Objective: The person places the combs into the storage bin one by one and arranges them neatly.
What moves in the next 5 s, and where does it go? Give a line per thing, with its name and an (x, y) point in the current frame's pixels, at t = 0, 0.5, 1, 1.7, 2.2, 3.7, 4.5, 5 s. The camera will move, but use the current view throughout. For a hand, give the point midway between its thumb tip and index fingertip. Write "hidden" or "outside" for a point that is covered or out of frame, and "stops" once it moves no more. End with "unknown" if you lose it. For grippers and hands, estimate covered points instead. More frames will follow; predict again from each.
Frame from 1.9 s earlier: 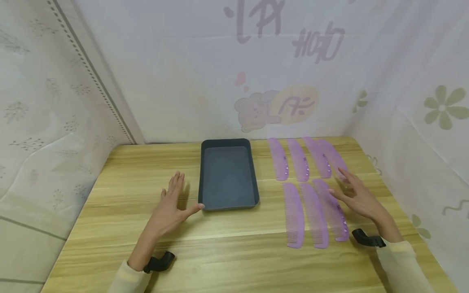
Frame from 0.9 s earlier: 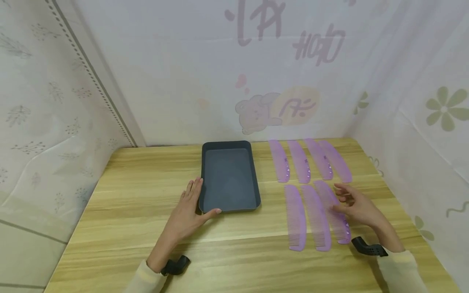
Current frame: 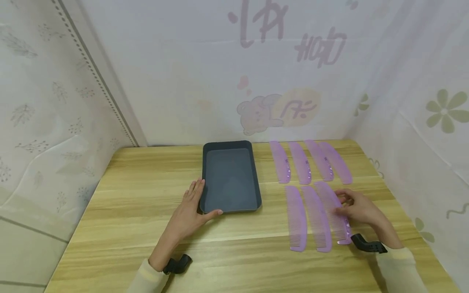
purple plastic comb: (334, 212) (335, 212) (332, 205) (319, 196) (307, 190) (274, 177) (259, 174) (249, 170)
right hand: (329, 204) (332, 198) (331, 191) (320, 184) (306, 179) (274, 166) (259, 162) (249, 159)

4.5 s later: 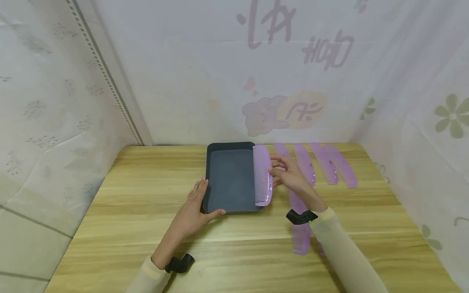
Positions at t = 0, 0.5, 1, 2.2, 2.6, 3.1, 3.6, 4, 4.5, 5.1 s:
purple plastic comb: (263, 175) (254, 171) (246, 170) (231, 170) (228, 170) (224, 172) (217, 175) stops
right hand: (263, 164) (254, 160) (245, 157) (228, 158) (226, 159) (221, 161) (219, 160) (223, 158) (229, 159) (236, 163)

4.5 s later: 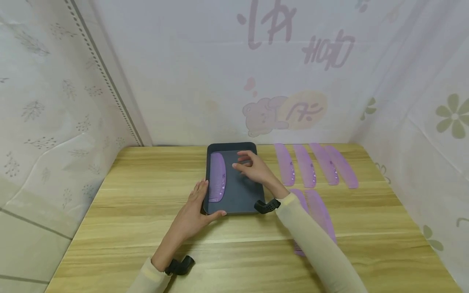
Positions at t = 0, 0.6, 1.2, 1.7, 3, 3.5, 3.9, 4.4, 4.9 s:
right hand: (229, 160) (236, 164) (247, 167) (258, 171) (297, 180) (309, 188) (311, 198) (314, 211) (315, 210)

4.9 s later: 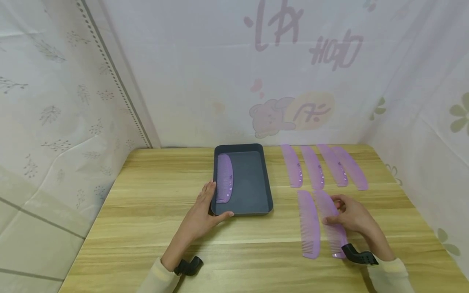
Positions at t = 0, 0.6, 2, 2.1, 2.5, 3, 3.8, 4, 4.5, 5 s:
purple plastic comb: (333, 225) (330, 221) (317, 202) (315, 199) (305, 194) (293, 188) (277, 182) (275, 179) (267, 174) (259, 171)
right hand: (323, 211) (327, 208) (316, 189) (315, 187) (305, 182) (293, 177) (277, 170) (275, 169) (267, 163) (260, 160)

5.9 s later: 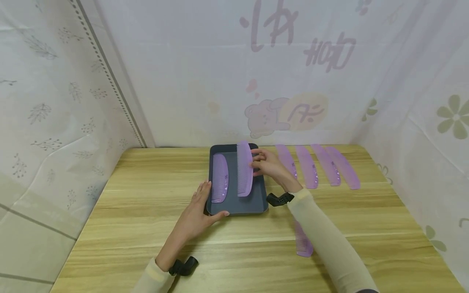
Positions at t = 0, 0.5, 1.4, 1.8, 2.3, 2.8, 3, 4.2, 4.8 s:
purple plastic comb: (245, 169) (241, 170) (235, 175) stops
purple plastic comb: (301, 238) (301, 238) (301, 238) (301, 238) (301, 238) (301, 238) (301, 238) (301, 238) (305, 222)
right hand: (244, 158) (239, 159) (239, 160) (243, 161) (253, 163) (264, 165) (273, 167) (297, 187) (298, 203)

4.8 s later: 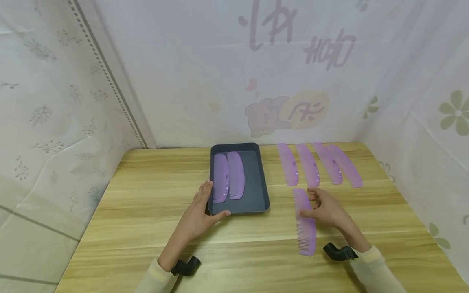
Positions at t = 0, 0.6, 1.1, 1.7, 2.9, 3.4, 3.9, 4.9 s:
purple plastic comb: (306, 221) (306, 220) (307, 218) (302, 214) (294, 192) (288, 186) (281, 179) (266, 169)
right hand: (299, 202) (297, 207) (303, 207) (301, 200) (292, 180) (287, 172) (280, 165) (265, 157)

